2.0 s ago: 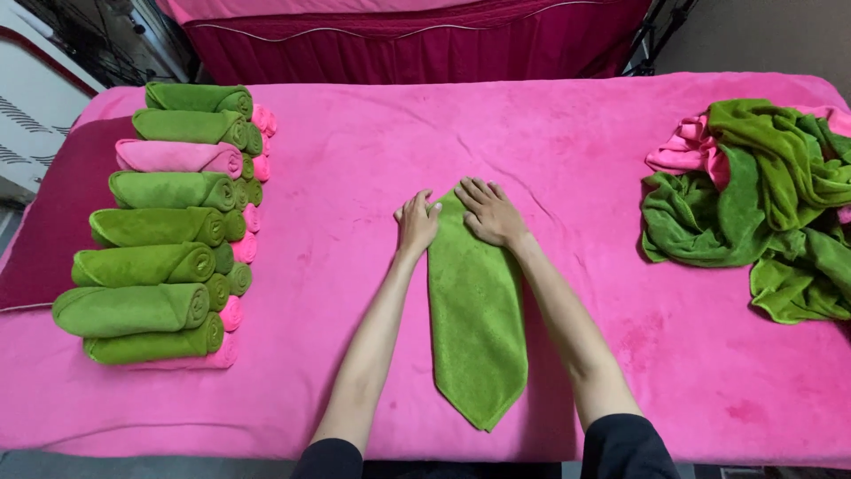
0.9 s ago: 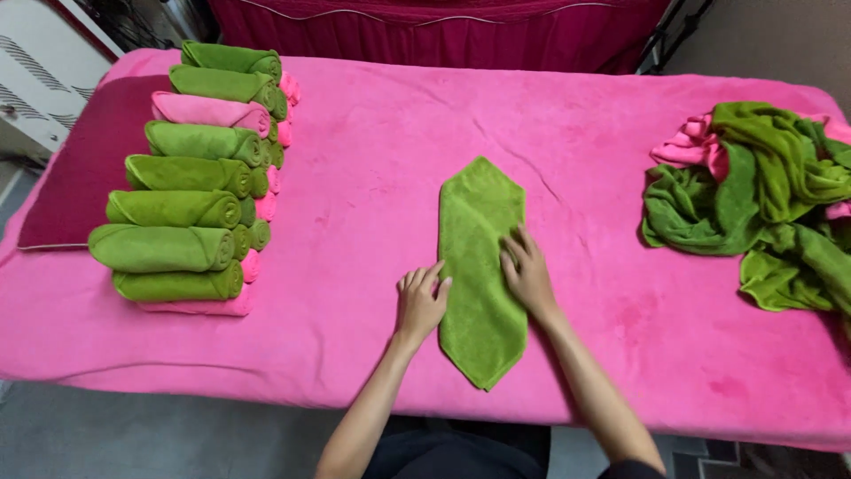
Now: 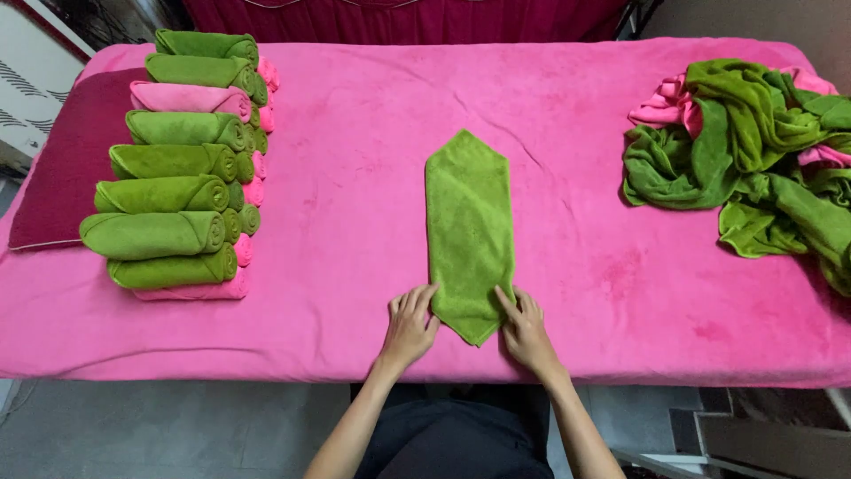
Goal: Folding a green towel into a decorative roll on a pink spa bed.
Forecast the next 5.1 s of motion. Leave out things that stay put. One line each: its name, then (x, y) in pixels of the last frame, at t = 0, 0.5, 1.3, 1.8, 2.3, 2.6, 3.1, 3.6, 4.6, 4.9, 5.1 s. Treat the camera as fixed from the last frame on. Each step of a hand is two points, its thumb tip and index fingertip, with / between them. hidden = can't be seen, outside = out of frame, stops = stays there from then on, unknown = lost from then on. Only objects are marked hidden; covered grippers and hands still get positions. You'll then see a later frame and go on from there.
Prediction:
green towel: (469, 238) (467, 237) (468, 239) (466, 234) (469, 233) (468, 232) (466, 227) (466, 226) (465, 215) stops
left hand: (433, 320)/(439, 285) (422, 313)/(439, 283) (445, 329)/(459, 314) (462, 320)/(464, 312) (462, 312)/(462, 300) (462, 329)/(465, 319) (458, 304)/(463, 298) (461, 313)/(463, 303) (451, 285)/(457, 278) (452, 278)/(456, 273) (452, 273)/(451, 268)
right hand: (508, 321)/(498, 282) (513, 305)/(507, 281) (492, 332)/(480, 319) (484, 319)/(484, 316) (494, 319)/(482, 316) (488, 329)/(480, 316) (484, 310)/(476, 305) (488, 312)/(476, 301) (481, 286)/(473, 277) (487, 279)/(479, 277) (482, 272)/(476, 267)

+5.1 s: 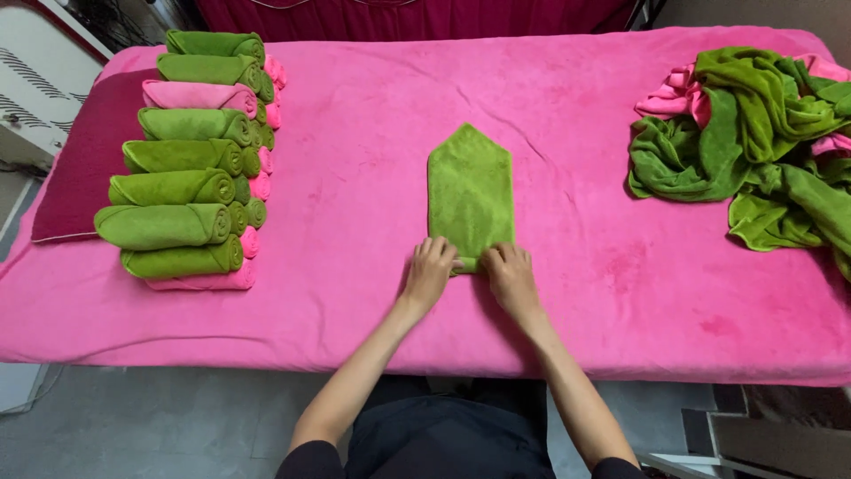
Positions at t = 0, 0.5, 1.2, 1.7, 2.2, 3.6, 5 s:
green towel: (471, 202) (471, 199) (472, 191) (469, 190) (466, 183) (464, 170) (462, 161)
left hand: (457, 263)/(455, 258) (454, 267)/(460, 254) (462, 247)/(460, 237) (460, 232)/(461, 229) (452, 239)/(449, 218) (458, 219)/(451, 193) (452, 183)/(444, 164)
right hand: (487, 262)/(480, 257) (485, 267)/(479, 252) (480, 230)/(487, 240) (473, 238)/(477, 230) (470, 213)/(476, 223) (467, 190)/(478, 204) (472, 168)/(485, 183)

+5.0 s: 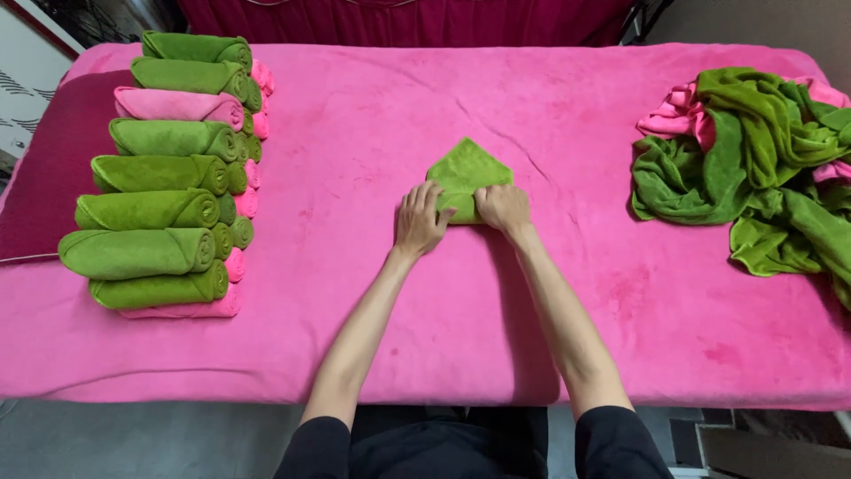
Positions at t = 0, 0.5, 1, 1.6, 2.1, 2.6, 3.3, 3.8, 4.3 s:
green towel: (467, 185) (470, 184) (464, 180) (472, 186) (474, 186) (468, 182) (468, 175) (471, 165) (471, 152)
left hand: (458, 209)/(448, 188) (463, 189)/(460, 197) (446, 182)/(453, 177) (442, 183)/(448, 189) (443, 186)/(443, 191) (441, 175)/(443, 187) (434, 156)/(434, 166) (404, 172)/(405, 171) (413, 171)/(411, 169)
right hand: (477, 191)/(488, 205) (486, 191)/(487, 193) (482, 180)/(487, 192) (512, 199)/(531, 176) (512, 196)/(522, 170) (462, 200)/(460, 181) (450, 181)/(451, 168) (451, 145)/(458, 149) (448, 124)/(454, 129)

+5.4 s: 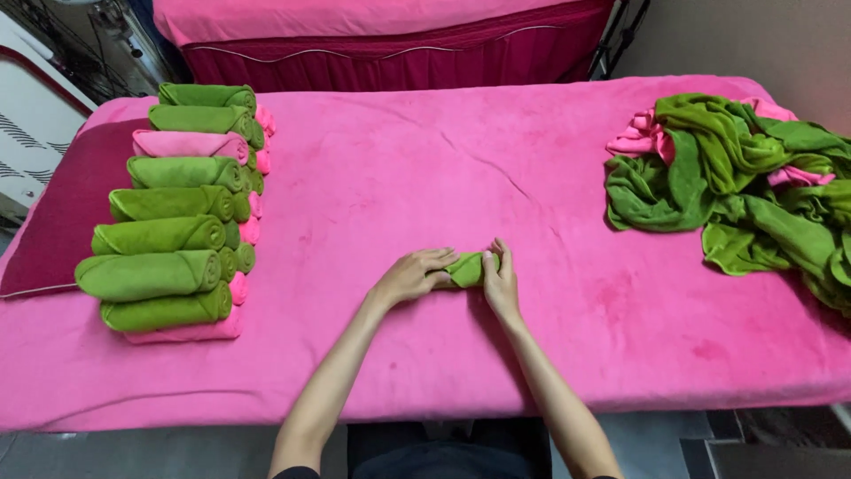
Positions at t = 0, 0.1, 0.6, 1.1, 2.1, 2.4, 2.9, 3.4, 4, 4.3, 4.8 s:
green towel: (461, 270) (460, 272) (447, 266) (442, 265) (441, 268) (442, 269) (446, 270) (448, 269) (442, 270) (449, 274) (452, 264)
left hand: (451, 276)/(461, 256) (449, 273)/(459, 259) (437, 254)/(441, 254) (433, 263)/(440, 260) (441, 258)/(450, 251) (439, 256)/(451, 251) (437, 274)/(443, 256) (439, 271)/(443, 264) (440, 292)/(438, 261) (434, 270)/(442, 254) (463, 296)/(467, 247)
right hand: (487, 254)/(497, 235) (489, 260)/(501, 243) (450, 269)/(449, 262) (449, 267)/(452, 249) (452, 264)/(454, 256) (455, 262)/(453, 254) (452, 271)/(449, 262) (450, 283)/(446, 268) (450, 287)/(446, 260) (455, 268)/(456, 247) (483, 271)/(496, 252)

